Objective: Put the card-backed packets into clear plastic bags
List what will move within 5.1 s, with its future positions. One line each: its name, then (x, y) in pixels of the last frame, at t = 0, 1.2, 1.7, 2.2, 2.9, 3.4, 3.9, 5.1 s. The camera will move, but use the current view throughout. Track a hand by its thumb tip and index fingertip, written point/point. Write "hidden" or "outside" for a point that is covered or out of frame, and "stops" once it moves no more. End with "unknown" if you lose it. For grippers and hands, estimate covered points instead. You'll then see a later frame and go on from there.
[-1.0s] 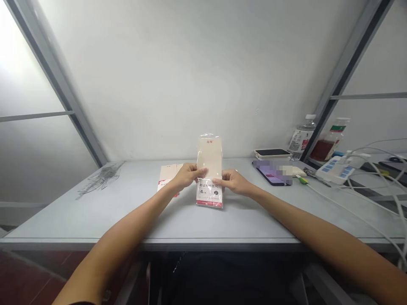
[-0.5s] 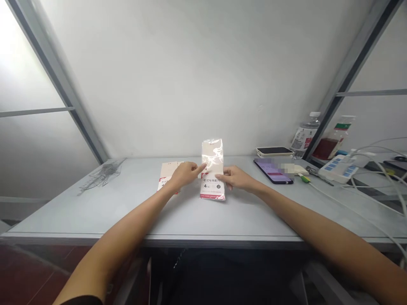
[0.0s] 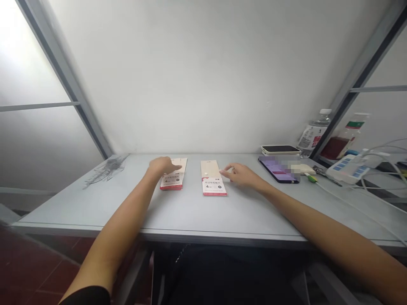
card-backed packet in clear bag: (212, 177) (232, 182) stops
beige and red card-backed packet: (174, 172) (173, 171) (173, 167) (187, 160) (219, 163) (215, 153) (215, 149) (213, 144)
clear plastic snap bag: hidden (246, 177) (249, 177) (246, 172) (241, 163) (239, 155) (243, 151) (241, 154)
left hand: (182, 169)/(170, 172) (177, 177)/(166, 172) (177, 173)/(167, 169) (189, 163)/(186, 166) (217, 168)/(210, 144) (213, 161)/(201, 136) (213, 158)/(205, 138) (211, 154)/(198, 136)
right hand: (221, 172)/(226, 174) (234, 178)/(247, 178) (242, 173)/(257, 172) unknown

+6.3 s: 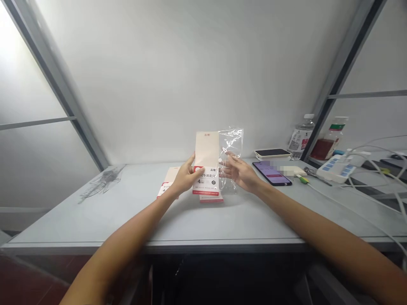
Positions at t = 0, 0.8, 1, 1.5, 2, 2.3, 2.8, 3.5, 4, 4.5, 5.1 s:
beige and red card-backed packet: (207, 164) (210, 166) (212, 167) (215, 168) (215, 170) (215, 171) stops
clear plastic snap bag: (230, 162) (225, 164) (225, 165) (218, 168) (217, 170) (217, 171) stops
left hand: (205, 169)/(199, 152) (208, 172)/(210, 180) (208, 176)/(210, 182) (210, 176)/(197, 179) (208, 173)/(207, 180) (209, 174)/(206, 181) (211, 176)/(202, 180) (209, 176)/(206, 183) stops
right hand: (227, 157)/(223, 150) (223, 162)/(218, 168) (223, 162)/(219, 170) (218, 170)/(211, 173) (217, 172)/(212, 177) (217, 173)/(213, 179) (216, 174)/(210, 178) stops

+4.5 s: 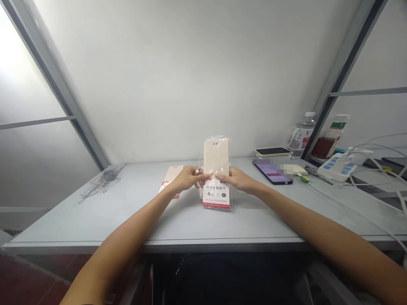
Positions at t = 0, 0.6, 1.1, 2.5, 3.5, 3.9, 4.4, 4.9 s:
beige and red card-backed packet: (216, 173) (216, 173) (217, 171) (214, 179) (215, 180) (210, 174) (212, 178) (209, 185)
clear plastic snap bag: (217, 173) (217, 173) (218, 171) (215, 178) (215, 180) (210, 174) (213, 178) (209, 185)
left hand: (210, 176)/(207, 182) (210, 176)/(206, 183) (200, 162)/(206, 178) (211, 179)/(207, 184) (212, 179)/(209, 185) (208, 171)/(205, 178) (193, 170)/(181, 178) (183, 185)/(169, 184)
right hand: (216, 176)/(210, 180) (215, 176)/(210, 180) (217, 173)/(210, 176) (214, 184)/(206, 183) (214, 185)/(206, 185) (214, 184)/(210, 187) (215, 180)/(216, 180) (221, 175)/(228, 183)

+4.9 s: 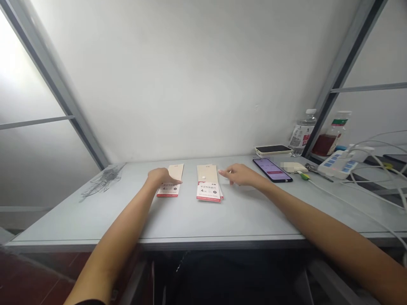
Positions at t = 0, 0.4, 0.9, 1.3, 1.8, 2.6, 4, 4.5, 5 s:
beige and red card-backed packet: (171, 180) (177, 175) (187, 163) (192, 163) (199, 176) (196, 181) (200, 167) (194, 162) (194, 161)
clear plastic snap bag: (240, 182) (242, 179) (236, 182) (234, 184) (228, 166) (235, 168) (228, 163) (221, 166) (218, 166)
left hand: (182, 183)/(168, 182) (181, 176)/(173, 171) (186, 162)/(184, 164) (193, 162)/(188, 165) (204, 173)/(193, 180) (201, 182)/(188, 184) (202, 163)/(203, 167) (196, 158)/(192, 165) (195, 157)/(192, 163)
right hand: (219, 173)/(227, 181) (233, 174)/(246, 174) (232, 174)/(243, 176) (231, 174)/(241, 176) (226, 160)/(234, 166) (231, 156)/(235, 162) (233, 153)/(222, 152) (222, 161)/(211, 165) (217, 163)/(210, 170)

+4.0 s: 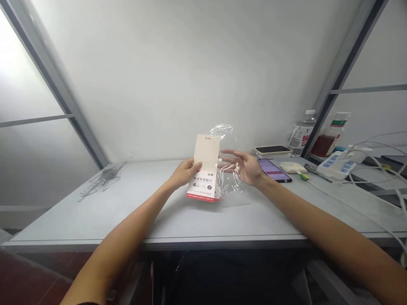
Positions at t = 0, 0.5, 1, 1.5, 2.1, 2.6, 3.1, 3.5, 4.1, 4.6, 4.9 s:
beige and red card-backed packet: (204, 168) (200, 163) (200, 162) (211, 163) (215, 168) (215, 169) (217, 168) (214, 177) stops
clear plastic snap bag: (230, 164) (222, 166) (219, 166) (216, 165) (215, 168) (216, 169) (217, 167) (215, 176) stops
left hand: (203, 164)/(204, 167) (197, 158)/(193, 165) (196, 158)/(193, 163) (202, 161)/(204, 155) (209, 174)/(200, 175) (209, 174)/(196, 175) (205, 167)/(201, 175) (210, 176)/(203, 182) (210, 174)/(204, 183) (209, 173)/(202, 182) (208, 170)/(200, 182)
right hand: (234, 154)/(223, 152) (223, 161)/(212, 165) (219, 163)/(211, 170) (218, 163)/(213, 175) (216, 170)/(213, 179) (215, 174)/(208, 178) (216, 172)/(209, 175) (213, 180)/(206, 183) stops

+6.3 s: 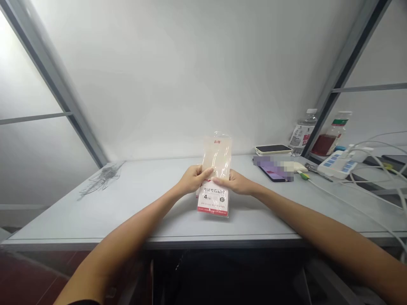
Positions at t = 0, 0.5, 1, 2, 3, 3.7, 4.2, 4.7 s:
beige and red card-backed packet: (216, 176) (213, 171) (210, 183) (208, 188) (215, 170) (219, 176) stops
clear plastic snap bag: (216, 175) (213, 170) (210, 183) (208, 188) (215, 169) (219, 176) stops
left hand: (213, 170)/(203, 180) (212, 168)/(201, 172) (203, 176)/(194, 185) (204, 186)/(197, 188) (206, 170)/(203, 175) (209, 174)/(210, 175) (210, 175)/(212, 174) (210, 176)/(209, 184)
right hand: (214, 180)/(207, 182) (214, 175)/(211, 177) (213, 176)/(221, 189) (214, 181)/(229, 187) (214, 171)/(219, 173) (214, 177)/(214, 183) stops

